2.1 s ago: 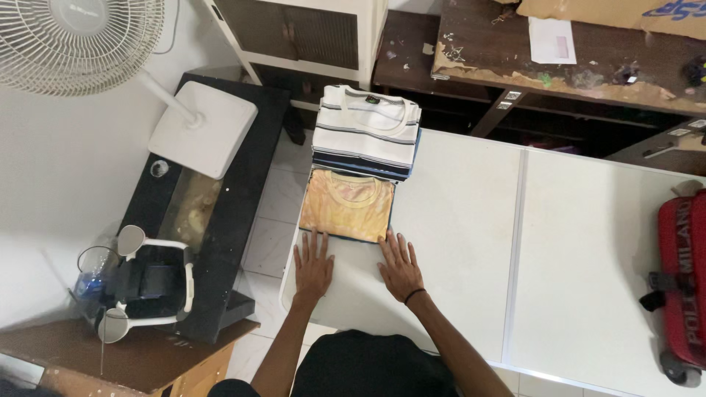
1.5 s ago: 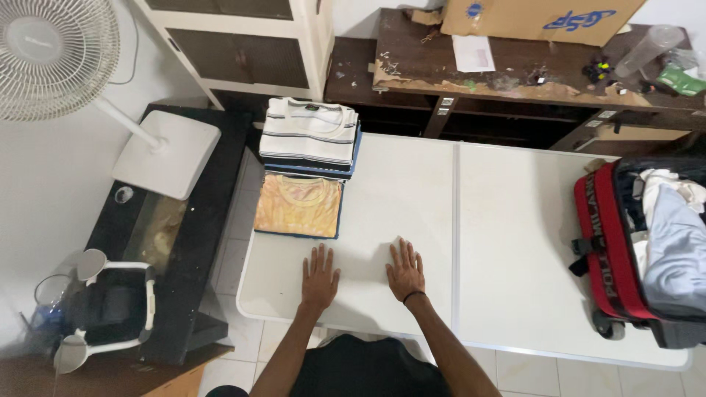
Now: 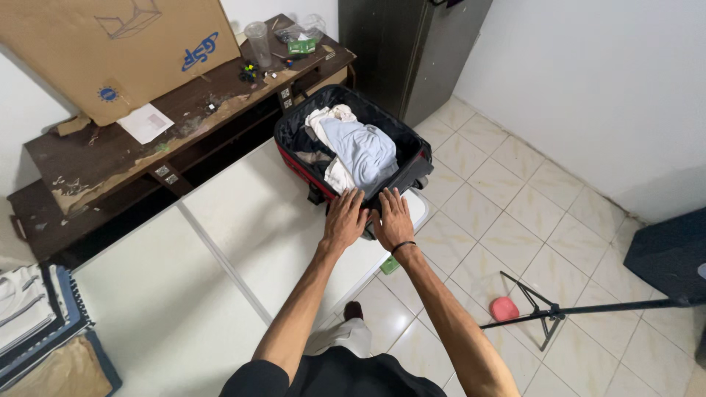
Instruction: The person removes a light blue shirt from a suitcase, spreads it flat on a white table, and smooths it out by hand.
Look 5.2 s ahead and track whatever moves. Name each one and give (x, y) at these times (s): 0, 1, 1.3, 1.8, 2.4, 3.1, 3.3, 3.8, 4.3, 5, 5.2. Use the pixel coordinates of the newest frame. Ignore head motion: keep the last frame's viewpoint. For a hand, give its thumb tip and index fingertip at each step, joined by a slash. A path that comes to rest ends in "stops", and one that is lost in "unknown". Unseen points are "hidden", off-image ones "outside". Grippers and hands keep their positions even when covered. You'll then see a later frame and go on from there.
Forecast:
light blue T-shirt: (362, 150) (353, 150) (351, 149) (344, 156) (324, 168) (278, 201) (275, 210) (218, 236) (161, 275) (190, 276) (207, 282)
left hand: (366, 211)/(360, 192) (363, 167)/(354, 152) (364, 160)/(357, 154) (340, 139)/(336, 142) (292, 129)/(294, 132) (268, 190)/(230, 159) (237, 208)/(218, 188) (118, 255)/(134, 232) (59, 285)/(89, 262) (46, 295)/(82, 288) (87, 275)/(117, 274)
right hand: (375, 212)/(383, 193) (373, 153)/(379, 140) (370, 152)/(378, 136) (362, 160)/(368, 128) (352, 148)/(347, 142) (267, 179)/(250, 169) (246, 188)/(236, 173) (206, 198)/(194, 188) (173, 231)/(182, 229) (191, 185)/(202, 190) (186, 229)/(194, 224)

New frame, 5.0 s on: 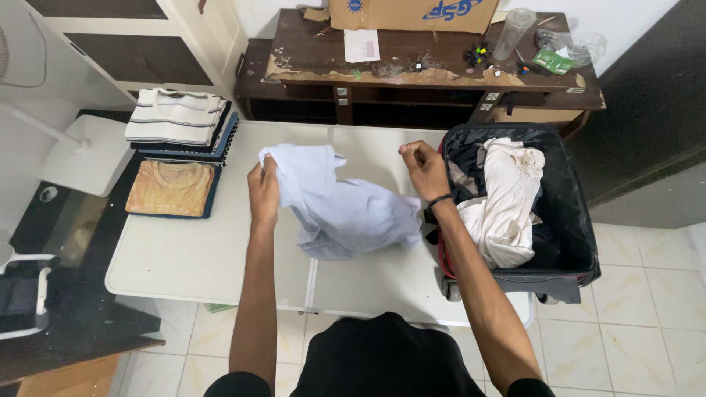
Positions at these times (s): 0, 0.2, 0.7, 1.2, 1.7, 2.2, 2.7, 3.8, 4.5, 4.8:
light blue T-shirt: (336, 206) (345, 220) (353, 224) (370, 230) (321, 223) (266, 200) (291, 162) (324, 181) (328, 193) (323, 194)
left hand: (268, 157)/(285, 167) (296, 163)/(308, 174) (331, 181)/(347, 185) (361, 248)/(349, 238) (251, 213)/(254, 203) (185, 156)/(188, 143) (322, 118)/(326, 89) (293, 210)/(292, 214) (259, 214)/(256, 208) (244, 216)/(240, 210)
right hand: (401, 148)/(403, 155) (375, 181)/(381, 180) (351, 211)/(362, 198) (365, 189)/(362, 184) (357, 170)/(366, 172) (285, 176)/(305, 186) (316, 187)/(327, 198) (346, 219)/(366, 215) (383, 232)/(403, 233) (370, 240)/(386, 244)

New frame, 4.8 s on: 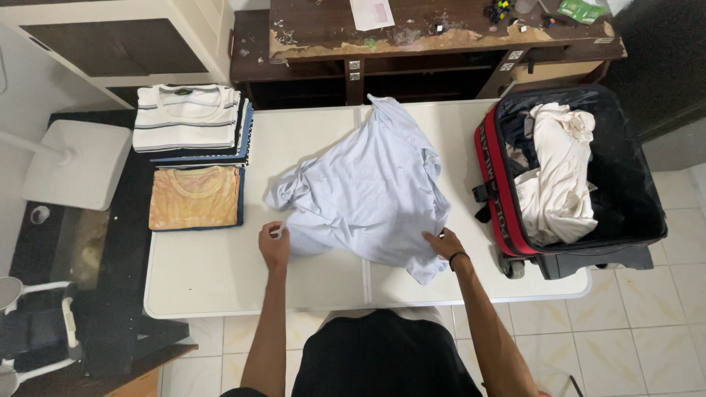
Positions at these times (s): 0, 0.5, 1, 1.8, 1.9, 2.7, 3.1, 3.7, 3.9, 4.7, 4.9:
light blue T-shirt: (366, 193) (367, 188) (376, 190) (389, 208) (389, 207) (397, 209) (395, 216) (398, 218) (394, 217) (384, 220) (384, 223)
left hand: (286, 229)/(280, 223) (384, 245)/(378, 238) (425, 256)/(417, 242) (427, 273)/(425, 258) (431, 276)/(425, 260) (445, 289)/(426, 275) (433, 297)/(428, 290) (443, 315)/(432, 304) (414, 309)/(409, 301) (322, 276)/(303, 262) (312, 276)/(298, 264)
right hand: (424, 234)/(435, 234) (419, 225)/(426, 231) (428, 229)/(427, 234) (462, 223)/(479, 206) (460, 231)/(485, 210) (466, 248)/(462, 246) (467, 248)/(470, 242) (471, 270)/(485, 260) (474, 282)/(492, 267) (410, 308)/(417, 291) (417, 308)/(421, 294)

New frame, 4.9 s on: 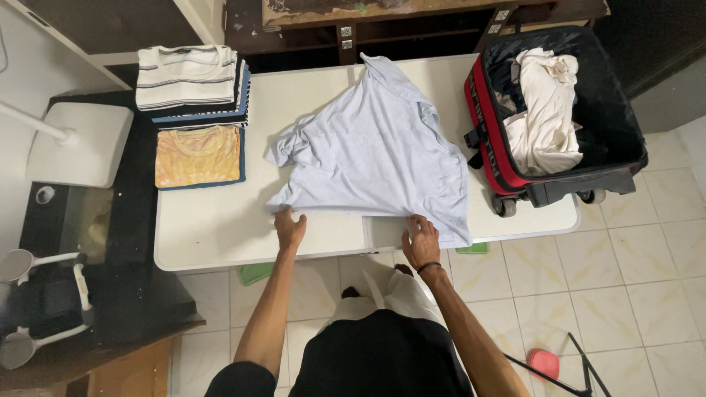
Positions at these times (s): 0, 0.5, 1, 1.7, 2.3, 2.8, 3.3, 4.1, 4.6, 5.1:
light blue T-shirt: (373, 157) (368, 161) (368, 166) (364, 175) (359, 187) (345, 177) (342, 171) (317, 179) (318, 177) (310, 177)
left hand: (305, 211)/(292, 202) (294, 234)/(288, 222) (294, 250)/(285, 233) (288, 252)/(275, 233) (273, 249)/(262, 233) (264, 238)/(257, 226) (263, 232)/(259, 233) (241, 246)/(232, 251) (227, 247)/(222, 250) (215, 264)/(199, 259)
right hand: (405, 233)/(408, 220) (408, 242)/(412, 226) (413, 243)/(416, 225) (412, 238)/(428, 221) (307, 221)/(303, 206) (264, 191)/(255, 186) (250, 181)/(252, 182) (240, 153)/(227, 126) (257, 153)/(254, 137) (254, 141)/(249, 125)

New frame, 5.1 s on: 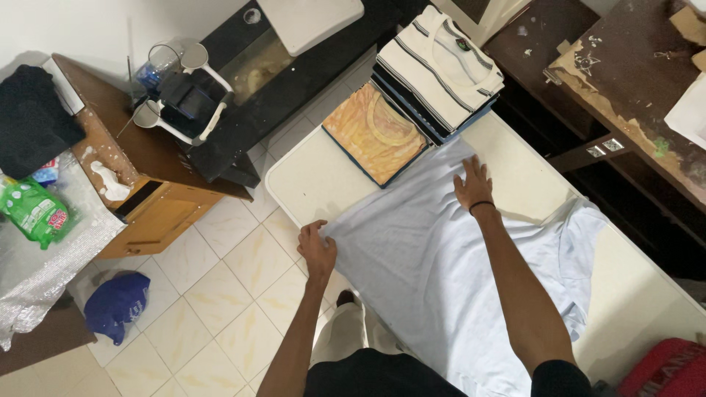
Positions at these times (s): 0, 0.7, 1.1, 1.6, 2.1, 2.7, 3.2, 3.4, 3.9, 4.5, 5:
light blue T-shirt: (463, 265) (462, 275) (472, 289) (478, 290) (490, 303) (495, 314) (491, 311) (492, 318) (489, 321) (485, 322) (482, 343)
left hand: (330, 240)/(325, 223) (377, 265)/(376, 239) (382, 273)/(381, 247) (385, 287)/(390, 262) (380, 288)/(382, 263) outside/(443, 389) outside outside outside outside (391, 374)/(393, 367)
right hand: (455, 177)/(467, 158) (519, 293)/(546, 286) (551, 323)/(581, 322) (504, 369)/(532, 366) outside outside outside outside outside outside outside

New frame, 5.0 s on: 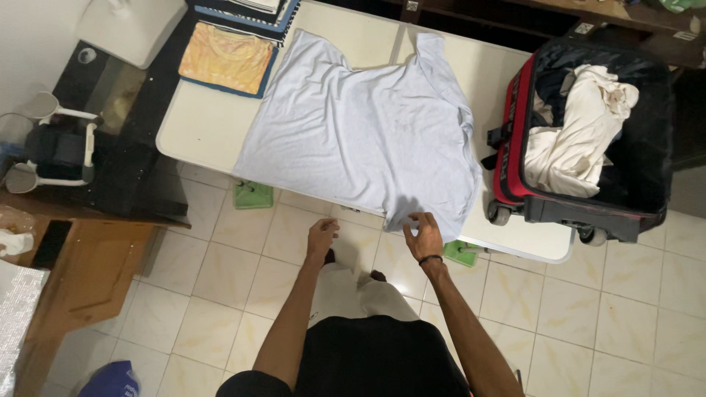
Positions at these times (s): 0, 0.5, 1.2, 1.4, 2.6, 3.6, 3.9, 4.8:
light blue T-shirt: (364, 135) (355, 126) (355, 121) (352, 121) (360, 117) (375, 106) (382, 99) (400, 86)
left hand: (336, 222)/(337, 219) (259, 178)/(250, 177) (235, 156)/(229, 156) (227, 153)/(225, 153) (287, 170)/(284, 150) (325, 82)/(325, 63) (330, 54)/(334, 35) (361, 10)/(362, 6)
right hand: (405, 224)/(411, 216) (377, 212)/(386, 201) (382, 202)/(387, 201) (386, 205)/(389, 202) (395, 191)/(411, 176) (435, 104)/(453, 89) (461, 78)/(478, 61) (512, 29)/(515, 31)

